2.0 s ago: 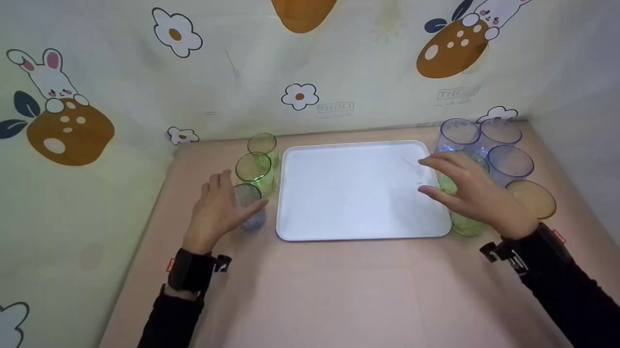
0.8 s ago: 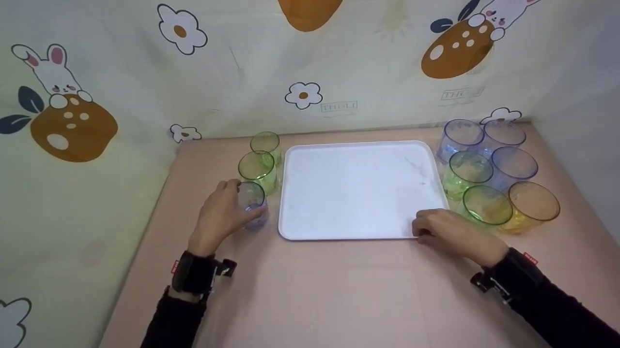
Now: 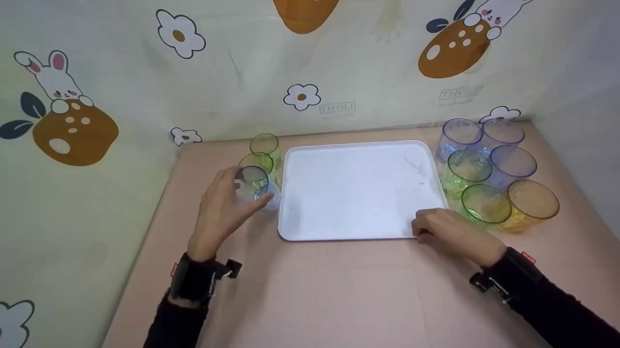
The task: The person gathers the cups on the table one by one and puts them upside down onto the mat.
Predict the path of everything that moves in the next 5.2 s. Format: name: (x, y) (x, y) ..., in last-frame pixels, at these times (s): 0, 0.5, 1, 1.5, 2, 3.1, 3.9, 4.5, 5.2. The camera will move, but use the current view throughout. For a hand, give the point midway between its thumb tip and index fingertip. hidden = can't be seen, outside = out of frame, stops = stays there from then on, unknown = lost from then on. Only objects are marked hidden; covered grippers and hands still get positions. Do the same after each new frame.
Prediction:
clear blue cup: (258, 189) (275, 178) (292, 176) (309, 175) (311, 175) (332, 175) (359, 180) (362, 178) (390, 158)
left hand: (253, 184) (270, 175) (283, 172) (296, 171) (297, 173) (311, 174) (337, 177) (337, 180) (324, 191)
right hand: (415, 242) (414, 242) (414, 242) (413, 242) (412, 242) (383, 183) (375, 177) (379, 174) (400, 152)

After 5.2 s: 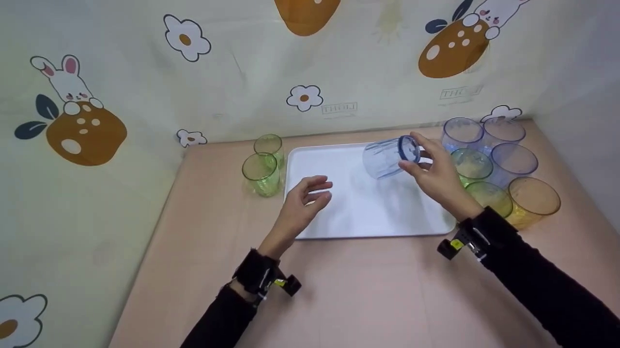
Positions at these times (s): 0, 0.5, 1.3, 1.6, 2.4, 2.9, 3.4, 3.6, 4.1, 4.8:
clear blue cup: (391, 157) (402, 151) (408, 151) (411, 150) (414, 148) stops
left hand: (326, 189) (331, 202) (312, 207) (309, 209) (296, 207) (284, 197) (261, 176) (258, 175) stops
right hand: (401, 151) (408, 143) (414, 140) (416, 140) (417, 139) (416, 138) (420, 136) (418, 136) (397, 144) (390, 165)

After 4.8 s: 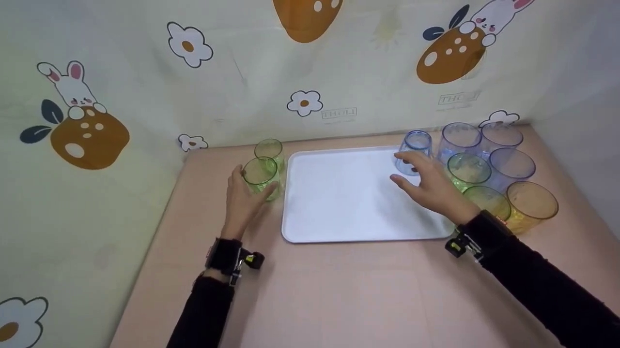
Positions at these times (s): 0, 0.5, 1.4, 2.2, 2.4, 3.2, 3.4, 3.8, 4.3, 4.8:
clear green cup: (263, 179) (262, 178) (261, 178) (283, 169) (289, 168) (334, 170) (340, 170) (349, 174) stops
left hand: (254, 177) (256, 174) (256, 175) (271, 166) (278, 166) (311, 170) (317, 171) (325, 175) (327, 178) (329, 180)
right hand: (389, 169) (383, 177) (380, 186) (375, 178) (374, 177) (372, 172) (371, 172) (365, 173) (361, 180) (362, 181)

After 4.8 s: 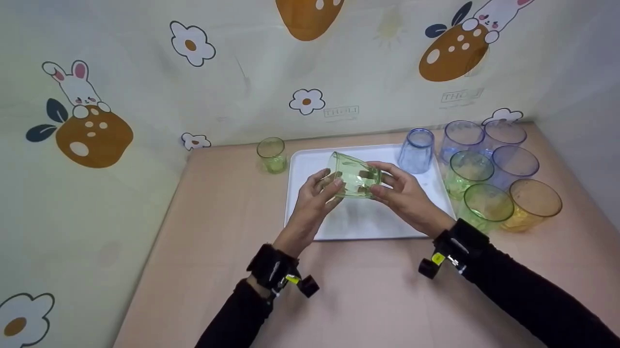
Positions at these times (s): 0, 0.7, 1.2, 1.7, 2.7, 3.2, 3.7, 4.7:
clear green cup: (355, 176) (357, 176) (367, 162) (376, 154) (383, 153) stops
left hand: (331, 178) (334, 184) (335, 193) (329, 197) (310, 195) (301, 193) (299, 193) (294, 192)
right hand: (364, 179) (370, 173) (383, 159) (389, 148) (386, 144) (384, 143) (382, 144) (378, 146)

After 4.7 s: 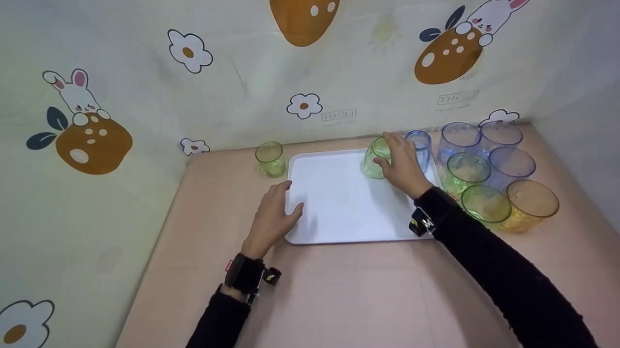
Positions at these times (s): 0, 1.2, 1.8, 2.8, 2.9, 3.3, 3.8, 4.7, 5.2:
left hand: (293, 196) (282, 194) (270, 184) (259, 164) (259, 163) (260, 157) (264, 153) (263, 153) (260, 148)
right hand: (375, 149) (373, 149) (374, 149) (363, 187) (363, 192) (358, 203) (356, 210) stops

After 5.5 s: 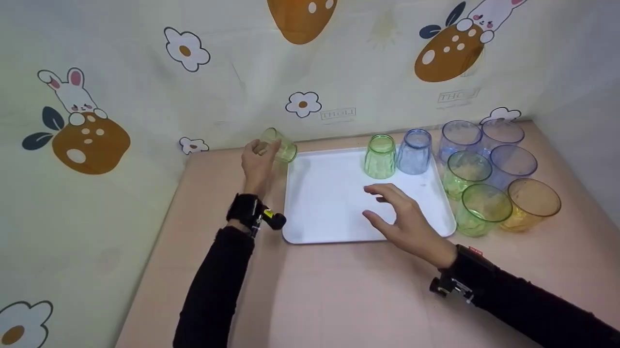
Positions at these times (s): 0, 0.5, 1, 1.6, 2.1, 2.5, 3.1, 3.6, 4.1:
clear green cup: (279, 146) (304, 141) (333, 144) (359, 158) (365, 162) (367, 163) (367, 165) (365, 153) (369, 151)
left hand: (265, 142) (286, 139) (313, 143) (338, 154) (346, 158) (347, 161) (344, 165) (357, 186) (361, 200)
right hand: (360, 204) (370, 187) (379, 170) (377, 165) (372, 166) (373, 168) (371, 167) (371, 155) (373, 151)

